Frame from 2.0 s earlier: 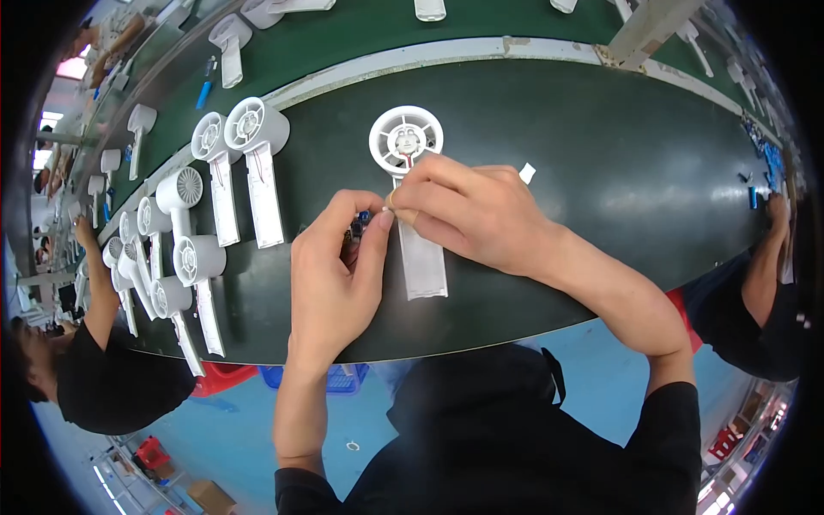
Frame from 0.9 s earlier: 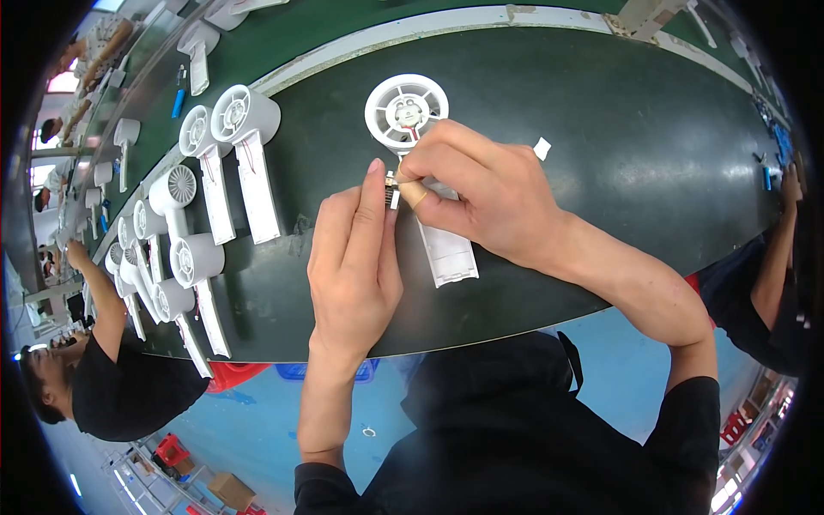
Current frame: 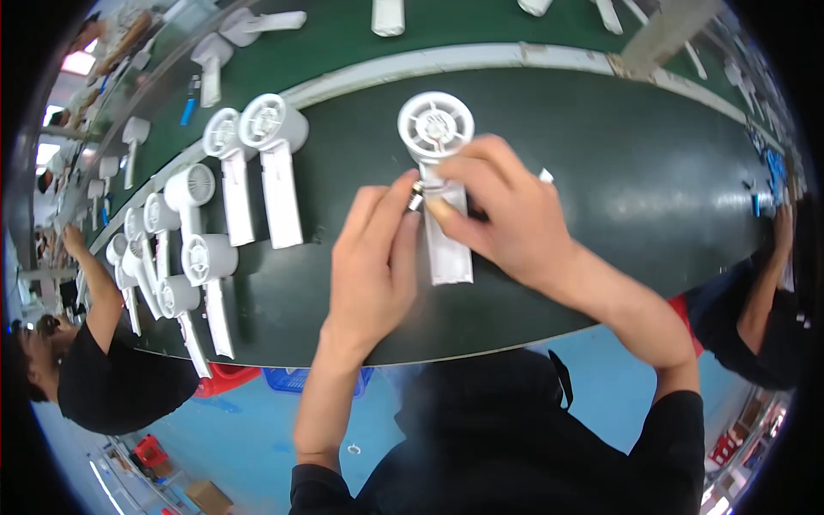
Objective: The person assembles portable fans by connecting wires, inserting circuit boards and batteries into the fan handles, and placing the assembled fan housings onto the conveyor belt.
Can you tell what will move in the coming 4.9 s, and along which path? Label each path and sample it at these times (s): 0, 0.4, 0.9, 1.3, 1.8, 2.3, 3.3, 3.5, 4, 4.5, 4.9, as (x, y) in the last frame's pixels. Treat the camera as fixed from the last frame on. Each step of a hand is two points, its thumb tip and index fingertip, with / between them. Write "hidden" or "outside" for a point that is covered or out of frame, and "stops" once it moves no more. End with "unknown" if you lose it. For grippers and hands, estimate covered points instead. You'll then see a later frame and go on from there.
white fan housing: (442, 180) (341, 37) (281, 17) stops
white fan housing: (261, 23) (261, 23) (268, 31) (198, 40) (454, 206) (445, 201) (483, 203) stops
circuit board with blue battery: (415, 197) (302, 45) (242, 63) stops
circuit board with blue battery: hidden hidden hidden hidden (751, 186) hidden hidden (362, 286) (413, 216) (447, 223) (455, 217)
left hand: (408, 217)/(416, 176) (302, 47)/(306, 38) (264, 28)/(270, 45) (188, 61)/(204, 72) (438, 236)/(438, 251) (440, 236)/(429, 222) (436, 249)/(444, 237) (469, 238)/(468, 230) (429, 223)/(431, 194) (445, 233)/(444, 198) (442, 236)/(448, 194)
right hand: (443, 203)/(447, 177) (363, 63)/(372, 23) (345, 10)/outside (538, 32)/(551, 30) (746, 190)/(759, 178) (711, 170)/(711, 172) (520, 217)/(502, 206) (509, 219)/(494, 204) (470, 219)/(468, 204) (473, 224)/(476, 205) (474, 216)/(477, 204)

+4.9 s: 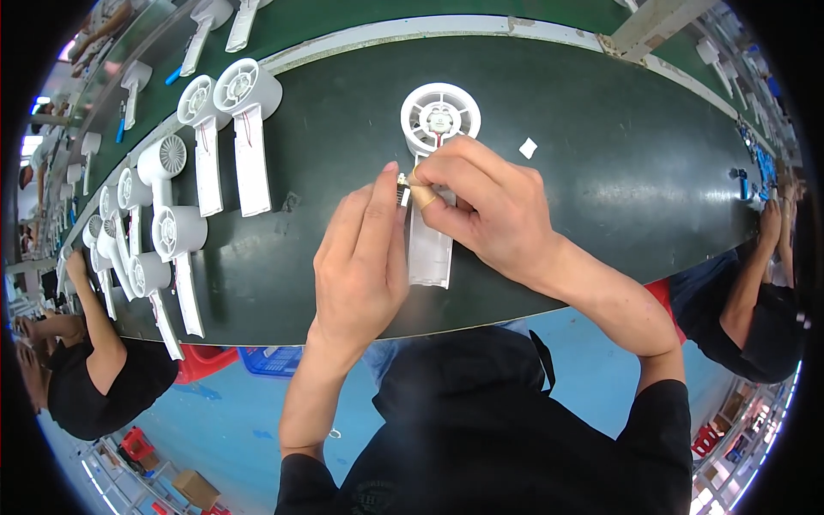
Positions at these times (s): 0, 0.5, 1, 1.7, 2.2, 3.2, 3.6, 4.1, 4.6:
white fan housing: (435, 176) (440, 172) (440, 170) (441, 170) (438, 170) (449, 150) (310, 39) (238, 19) (211, 25)
white fan housing: (243, 21) (243, 21) (243, 21) (243, 21) (243, 21) (243, 21) (243, 21) (185, 42) (198, 17)
circuit board with blue battery: (403, 192) (409, 190) (411, 185) (419, 190) (419, 191) (427, 182) (273, 41) (188, 60) (188, 60)
left hand: (391, 214)/(393, 167) (398, 212)/(404, 166) (395, 211)/(408, 165) (403, 211)/(415, 169) (402, 211)/(413, 171) (411, 195)/(423, 156) (289, 52)/(305, 38) (195, 56)/(184, 61) (201, 71)/(187, 61)
right hand: (425, 191)/(425, 177) (434, 188)/(431, 175) (433, 183)/(431, 172) (437, 181)/(438, 176) (438, 184)/(436, 182) (446, 177)/(447, 161) (352, 65)/(357, 22) (247, 18)/outside (609, 122)/(605, 126)

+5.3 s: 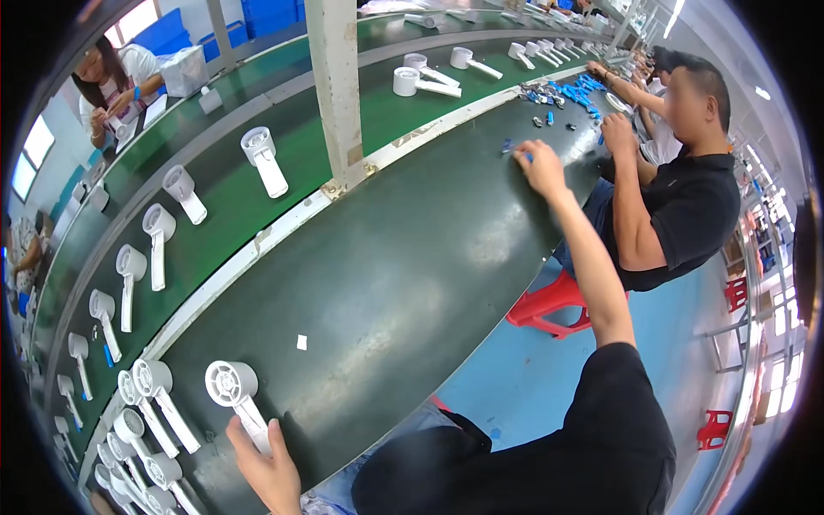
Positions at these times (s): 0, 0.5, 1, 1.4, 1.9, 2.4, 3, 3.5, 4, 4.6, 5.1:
white fan housing: (242, 406) (258, 391) (258, 391) (263, 393) (277, 387) (279, 385) (286, 381) (286, 375) (251, 340) (131, 283) (120, 280)
white fan housing: (130, 283) (130, 283) (130, 283) (130, 283) (130, 283) (130, 283) (130, 283) (130, 283) (130, 283) (130, 283) (96, 325)
white fan housing: (184, 193) (184, 193) (184, 193) (184, 193) (184, 193) (184, 193) (184, 193) (184, 193) (184, 193) (184, 193) (122, 240)
circuit board with blue battery: (521, 153) (343, 409) (293, 412) (263, 412) (271, 403) (278, 395) (287, 396) (281, 386) (240, 363) (128, 331) (134, 308)
left hand: (268, 421)/(246, 413) (301, 439)/(295, 400) (280, 426)/(270, 421) (258, 410)/(256, 408) (258, 417)/(238, 396) (268, 415)/(243, 396) (273, 416)/(257, 398) (271, 412)/(255, 393) (222, 399)/(219, 379) (109, 320)/(114, 314) (108, 328)/(114, 335)
right hand: (527, 154)/(528, 149) (312, 436)/(318, 447) (291, 389)/(281, 387) (274, 403)/(257, 401) (274, 398)/(261, 392) (268, 398)/(262, 394) (279, 398)/(269, 398) (271, 396)/(262, 393) (258, 396)/(243, 349) (126, 314)/(122, 286) (125, 265)/(128, 234)

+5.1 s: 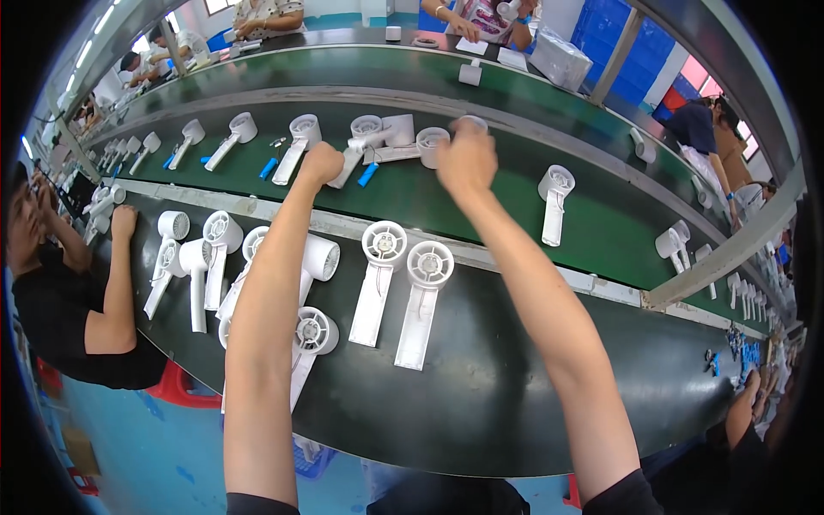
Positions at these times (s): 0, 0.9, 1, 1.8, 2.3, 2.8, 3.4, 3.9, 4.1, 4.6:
white fan housing: (357, 145) (156, 184) (121, 257) hidden hidden hidden hidden hidden hidden hidden
white fan housing: (418, 148) (414, 144) (418, 144) (432, 146) (442, 148) (519, 330) (528, 386) stops
white fan housing: (471, 131) (244, 198) (203, 262) hidden hidden hidden hidden hidden hidden hidden
circuit board with blue battery: hidden hidden hidden hidden hidden hidden (707, 358) (642, 373) (646, 375) (544, 386)
left hand: (338, 156)/(332, 164) (241, 212)/(225, 216) (200, 274)/(186, 269) (336, 432)/(328, 428) (343, 464)/(339, 457) (415, 484)/(419, 448) (539, 369)/(558, 334) (541, 367)/(556, 327) (578, 384)/(592, 356) (548, 377)/(564, 347)
right hand: (435, 143)/(460, 128) (398, 146)/(395, 176) (402, 145)/(405, 174) (494, 127)/(494, 132) (451, 144)/(455, 160) (535, 351)/(530, 343) (710, 360)/(719, 344) (646, 378)/(648, 370) (649, 378)/(656, 363) (574, 407)/(580, 384)

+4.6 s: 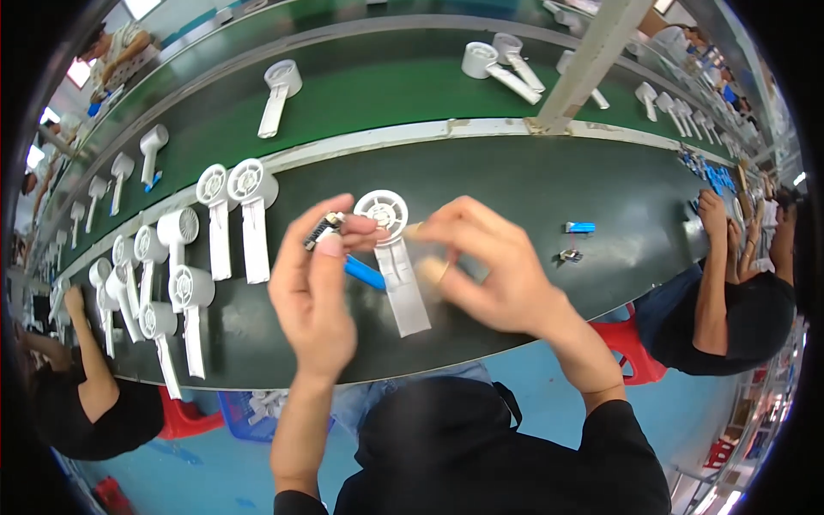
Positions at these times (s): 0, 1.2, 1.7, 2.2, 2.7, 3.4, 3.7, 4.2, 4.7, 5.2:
white fan housing: (393, 257) (390, 261) (390, 261) (389, 260) (382, 260) (377, 260) (369, 261) (252, 101) (225, 117) (225, 117)
white fan housing: (278, 95) (278, 95) (278, 95) (278, 95) (278, 95) (278, 95) (278, 95) (278, 95) (185, 116) (375, 227)
circuit board with blue battery: (341, 248) (359, 275) (366, 273) (369, 276) (372, 277) (368, 272) (344, 264) (184, 127) (195, 151) (195, 151)
left hand: (336, 236)/(347, 196) (365, 283)/(359, 255) (369, 285)/(362, 254) (369, 289)/(369, 258) (367, 292)/(370, 263) (366, 285)/(368, 260) (354, 259)/(364, 242) (229, 110)/(236, 109) (176, 139)/(174, 145) (339, 253)/(342, 261)
right hand: (430, 266)/(413, 233) (383, 274)/(383, 261) (385, 267)/(387, 263) (388, 268)/(390, 261) (392, 270)/(391, 268) (392, 272)/(386, 265) (393, 279)/(407, 239) (264, 112)/(271, 89) (390, 141)/(396, 125) (599, 255)/(584, 227)

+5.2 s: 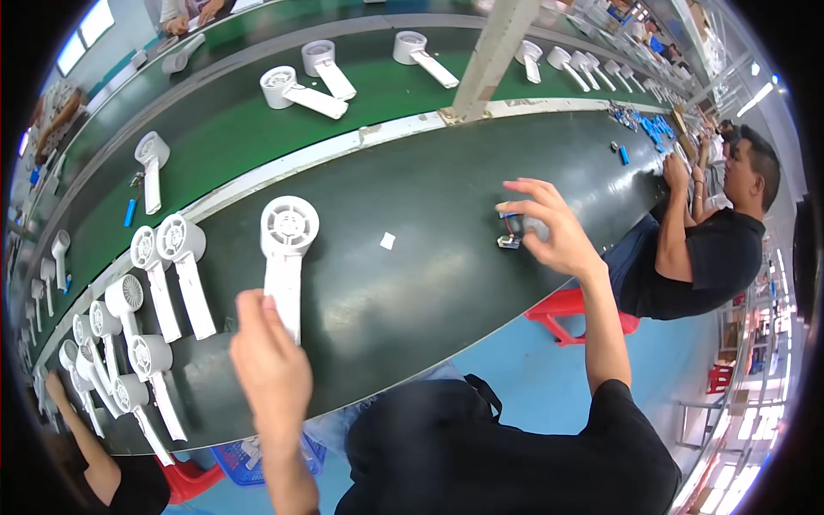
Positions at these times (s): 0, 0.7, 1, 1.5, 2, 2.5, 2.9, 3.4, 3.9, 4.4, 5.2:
white fan housing: (286, 264) (301, 272) (301, 272) (299, 275) (304, 274) (300, 277) (298, 279) (291, 280) (193, 240) (136, 167) (99, 198)
white fan housing: (300, 93) (300, 93) (300, 93) (300, 93) (300, 93) (300, 93) (300, 93) (300, 93) (300, 93) (300, 93) (187, 156)
circuit board with blue battery: (510, 229) (361, 296) (252, 321) (278, 304) (267, 288) (287, 292) (291, 294) (294, 291) (190, 226) (144, 190) (88, 234)
left hand: (260, 297)/(267, 303) (389, 338)/(345, 282) (265, 310)/(269, 295) (296, 283)/(295, 293) (281, 284)/(290, 280) (290, 297)/(280, 270) (294, 302)/(285, 274) (295, 301)/(290, 274) (207, 224)/(219, 209) (135, 171)/(137, 164) (172, 134)/(160, 102)
right hand: (534, 231)/(511, 207) (379, 321)/(373, 313) (348, 269)/(333, 263) (322, 280)/(313, 268) (305, 278)/(304, 267) (306, 276)/(306, 265) (309, 280)/(308, 268) (313, 279)/(305, 269) (260, 247)/(262, 201) (168, 172)/(178, 152) (555, 154)/(560, 149)

